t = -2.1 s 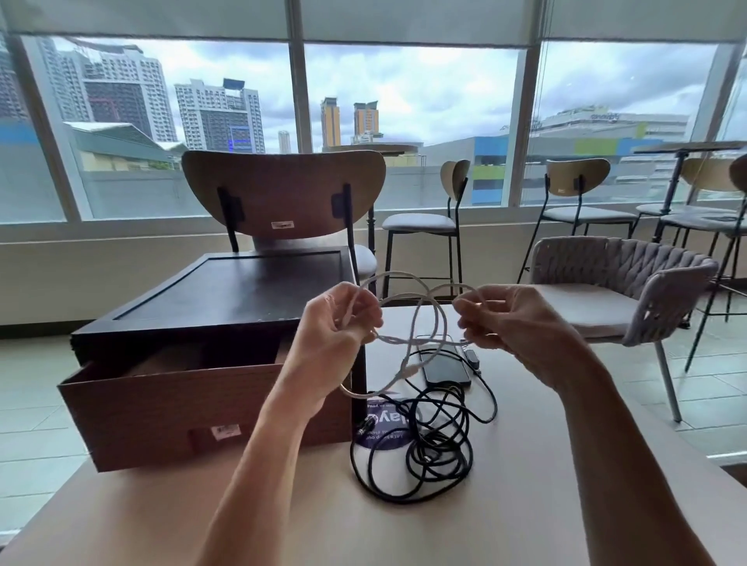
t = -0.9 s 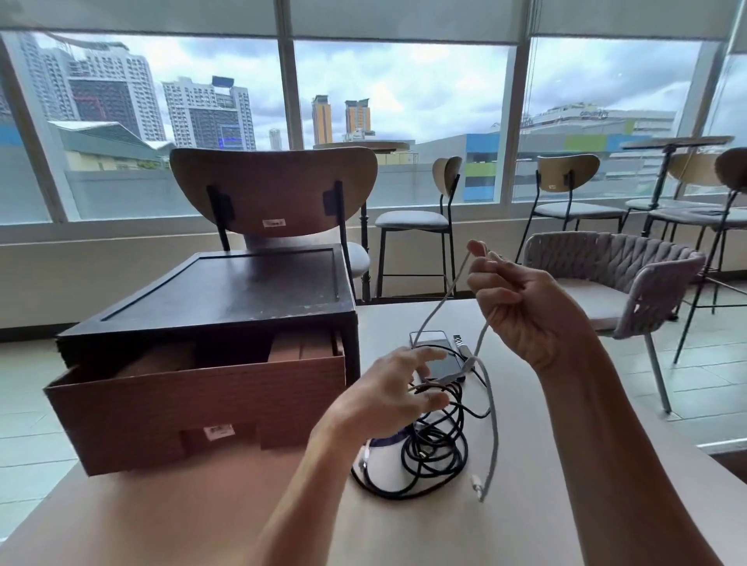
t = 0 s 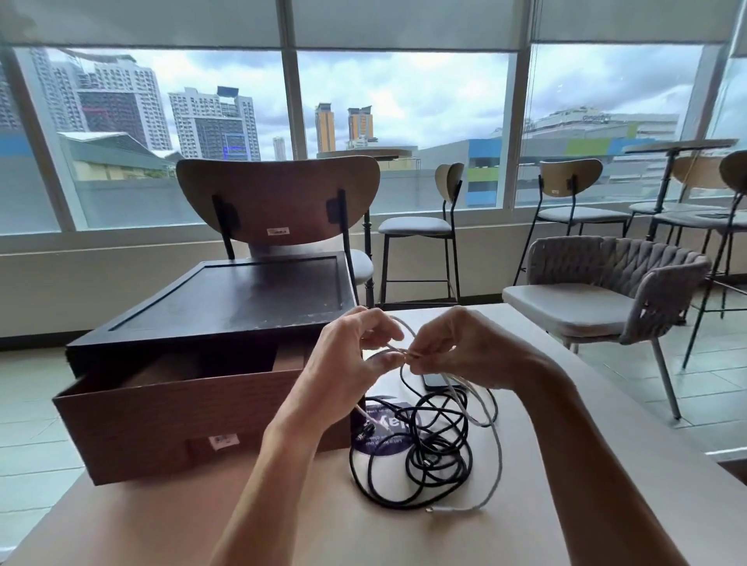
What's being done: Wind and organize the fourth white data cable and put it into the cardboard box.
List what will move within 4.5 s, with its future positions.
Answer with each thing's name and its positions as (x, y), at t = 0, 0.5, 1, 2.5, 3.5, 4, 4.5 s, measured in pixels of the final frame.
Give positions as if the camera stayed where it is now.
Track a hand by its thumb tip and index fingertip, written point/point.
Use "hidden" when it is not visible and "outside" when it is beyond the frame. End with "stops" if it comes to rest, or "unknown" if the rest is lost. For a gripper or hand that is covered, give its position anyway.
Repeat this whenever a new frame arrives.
white data cable: (449, 379) (455, 362) (496, 390) (403, 391) (364, 330) (376, 338) (408, 349)
left hand: (409, 358)/(405, 341) (314, 349)/(320, 343) (407, 310)/(405, 308) (361, 297)/(375, 296) (367, 319)/(365, 328) (356, 279)/(348, 292) (398, 394)/(410, 385)
right hand: (407, 369)/(404, 364) (557, 306)/(561, 299) (468, 280)/(462, 283) (403, 280)/(362, 297) (399, 313)/(385, 326) (402, 296)/(369, 317) (449, 260)/(425, 245)

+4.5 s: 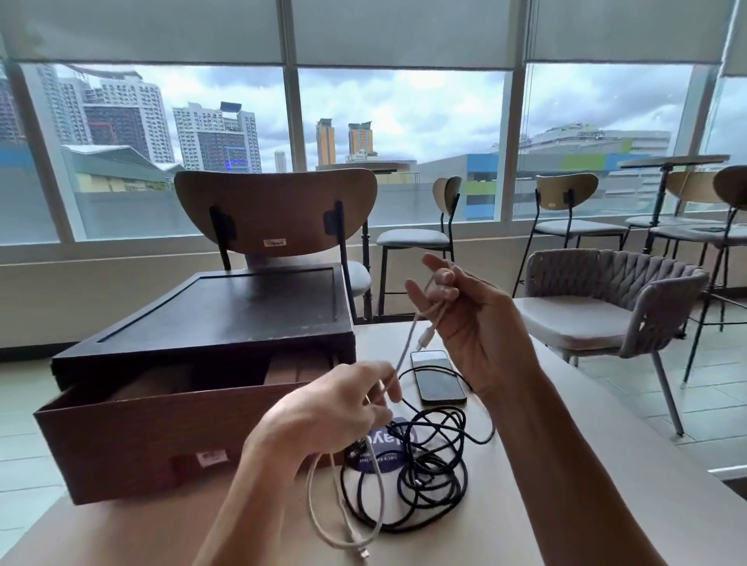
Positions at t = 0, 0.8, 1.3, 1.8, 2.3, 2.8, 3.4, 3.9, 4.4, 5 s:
white data cable: (403, 362) (332, 313) (348, 322) (369, 296) (420, 302) (386, 321) (429, 325) (373, 349) (385, 337) (401, 312)
left hand: (392, 409)/(404, 400) (255, 265)/(325, 302) (232, 324)/(245, 341) (220, 326)/(225, 345) (346, 408)/(327, 429) (347, 310)/(361, 300) (393, 386)/(404, 387) (341, 331)/(338, 330) (315, 309)/(319, 317) (348, 357)/(350, 368)
right hand: (444, 271)/(420, 256) (404, 306)/(377, 297) (443, 304)/(406, 317) (464, 286)/(467, 292) (460, 274)/(431, 271) (404, 296)/(368, 287) (439, 277)/(423, 276) (376, 340)/(357, 355) (407, 309)/(390, 333) (428, 283)/(414, 294)

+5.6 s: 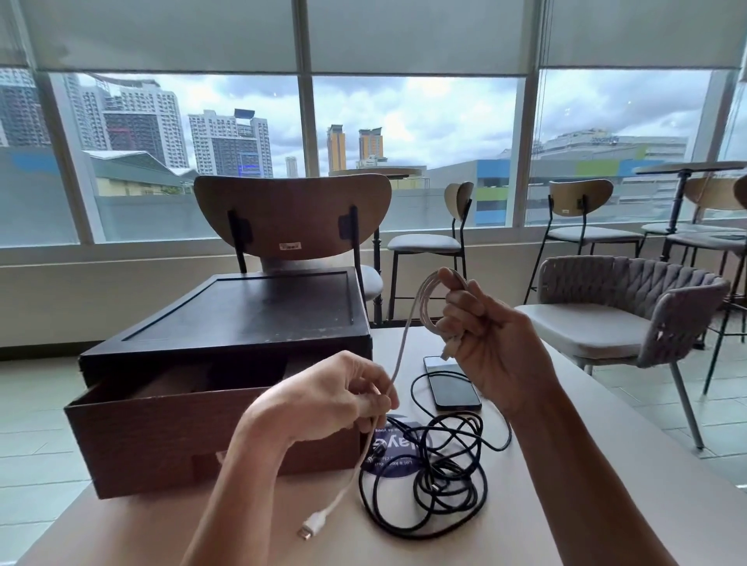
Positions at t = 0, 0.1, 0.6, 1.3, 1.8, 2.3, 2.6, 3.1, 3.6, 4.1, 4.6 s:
white data cable: (425, 307) (429, 303) (411, 301) (405, 309) (390, 318) (412, 310) (423, 302) (430, 313) (430, 318) (397, 322) (397, 330)
left hand: (390, 402)/(394, 413) (382, 426)/(383, 433) (315, 294)/(317, 297) (351, 312)/(358, 315) (375, 347)/(393, 349) (429, 345)/(418, 317) (444, 328)/(433, 307) (493, 483)/(500, 472) (450, 421)/(450, 425) (383, 310)/(395, 310) (379, 296)/(382, 287)
right hand: (461, 286)/(435, 276) (461, 284)/(434, 273) (436, 294)/(410, 288) (423, 307)/(397, 300) (413, 308)/(392, 302) (425, 299)/(401, 287) (426, 296)/(407, 294) (452, 293)/(427, 289) (455, 290)/(429, 289) (413, 300)/(387, 307) (409, 305)/(382, 311)

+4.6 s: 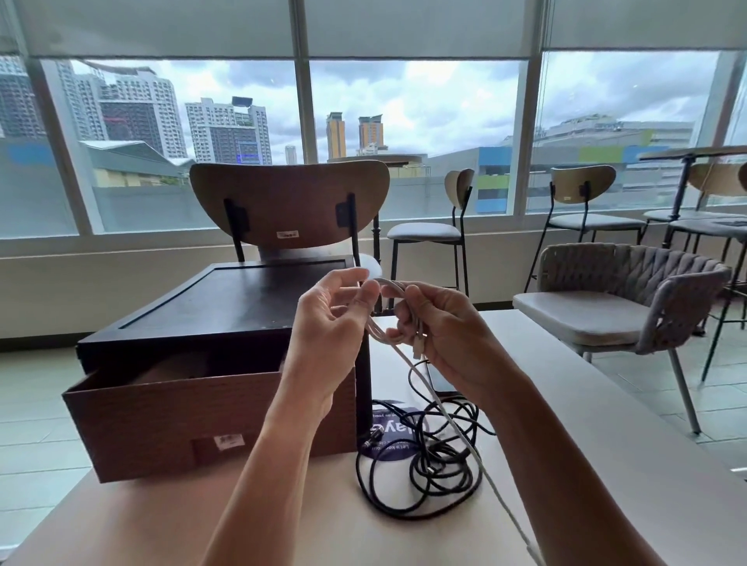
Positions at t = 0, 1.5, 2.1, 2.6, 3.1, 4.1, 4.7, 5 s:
white data cable: (392, 315) (317, 299) (306, 302) (352, 333) (371, 352) (395, 341) (388, 338) (407, 316)
left hand: (373, 282)/(377, 273) (285, 264)/(294, 273) (273, 266)/(282, 277) (332, 294)/(345, 300) (361, 311)/(371, 319) (382, 299)/(374, 305) (292, 277)/(290, 288) (313, 286)/(311, 295)
right hand: (405, 291)/(378, 297) (390, 411)/(341, 420) (398, 417)/(349, 416) (420, 287)/(400, 297) (397, 325)/(381, 327) (393, 313)/(389, 335) (400, 319)/(390, 336) (424, 300)/(411, 313)

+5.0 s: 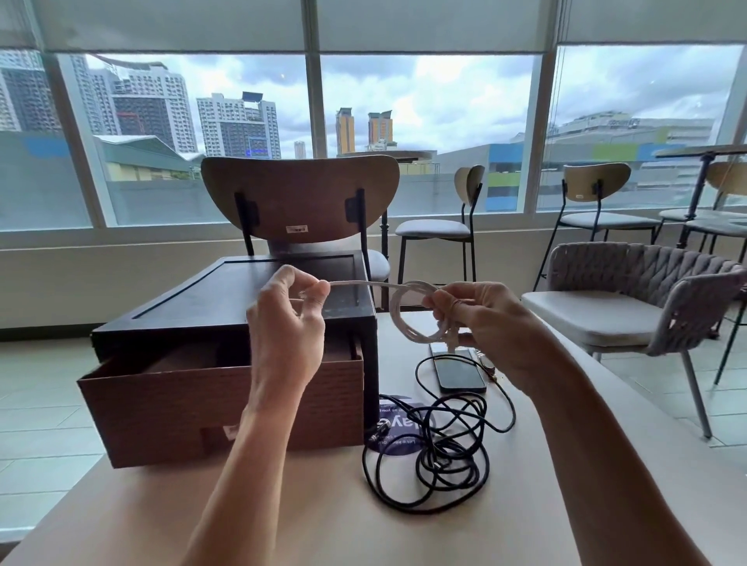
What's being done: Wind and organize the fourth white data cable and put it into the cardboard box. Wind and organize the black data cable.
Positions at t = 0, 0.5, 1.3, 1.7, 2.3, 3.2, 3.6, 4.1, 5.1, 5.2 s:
white data cable: (417, 312) (414, 305) (395, 322) (404, 309) (386, 305) (379, 294) (376, 297) (345, 417) (297, 507) (297, 507)
black data cable: (445, 448) (445, 448) (445, 448) (445, 448) (445, 448) (445, 448) (445, 448) (445, 448) (472, 443) (476, 441)
left hand: (323, 280)/(321, 289) (363, 298)/(376, 306) (371, 298)/(377, 297) (363, 291)/(363, 304) (351, 285)/(358, 284) (393, 297)/(389, 293) (361, 286)/(349, 271) (343, 385)/(351, 375) (455, 497)/(456, 468) (456, 486)/(462, 470)
right hand: (434, 295)/(420, 309) (435, 298)/(421, 303) (421, 354)/(391, 312) (435, 322)/(410, 299) (422, 329)/(395, 297) (391, 303)/(390, 303) (396, 336)/(392, 325) (459, 308)/(455, 301) (482, 442)/(474, 425) (486, 450)/(471, 413)

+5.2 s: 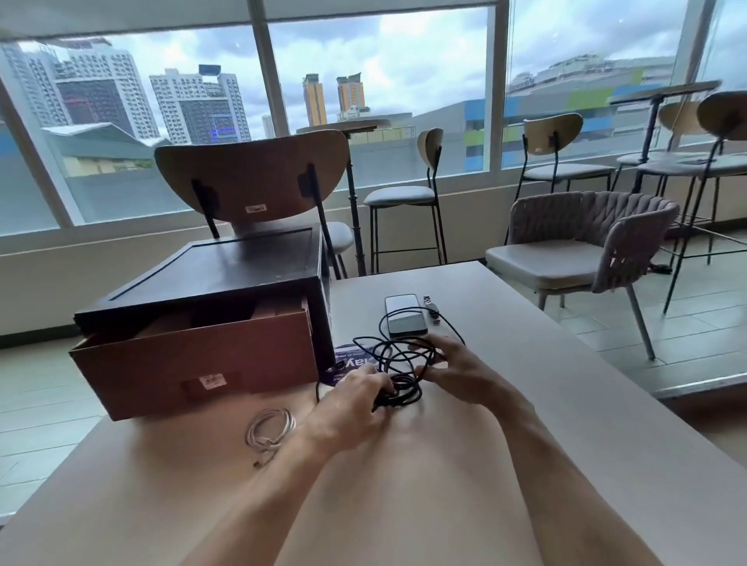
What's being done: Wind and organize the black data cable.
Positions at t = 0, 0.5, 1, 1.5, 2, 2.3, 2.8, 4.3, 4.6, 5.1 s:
black data cable: (398, 363) (407, 337) (394, 317) (374, 289) (351, 271) (378, 269) (411, 266) (424, 253) (447, 237) (403, 265)
left hand: (389, 400)/(395, 389) (387, 344)/(392, 351) (378, 289)/(385, 305) (373, 281)/(359, 257) (343, 258)/(336, 249) (352, 266)/(348, 270) (279, 251)/(285, 252) (397, 339)/(402, 342) (366, 373)/(379, 375) (375, 251)/(385, 249)
right hand: (416, 373)/(405, 347) (418, 345)/(422, 349) (411, 300)/(427, 271) (399, 256)/(394, 253) (368, 261)/(366, 238) (393, 243)/(387, 234) (433, 241)/(422, 233) (438, 224)/(430, 212) (460, 214)/(455, 202) (421, 235)/(404, 232)

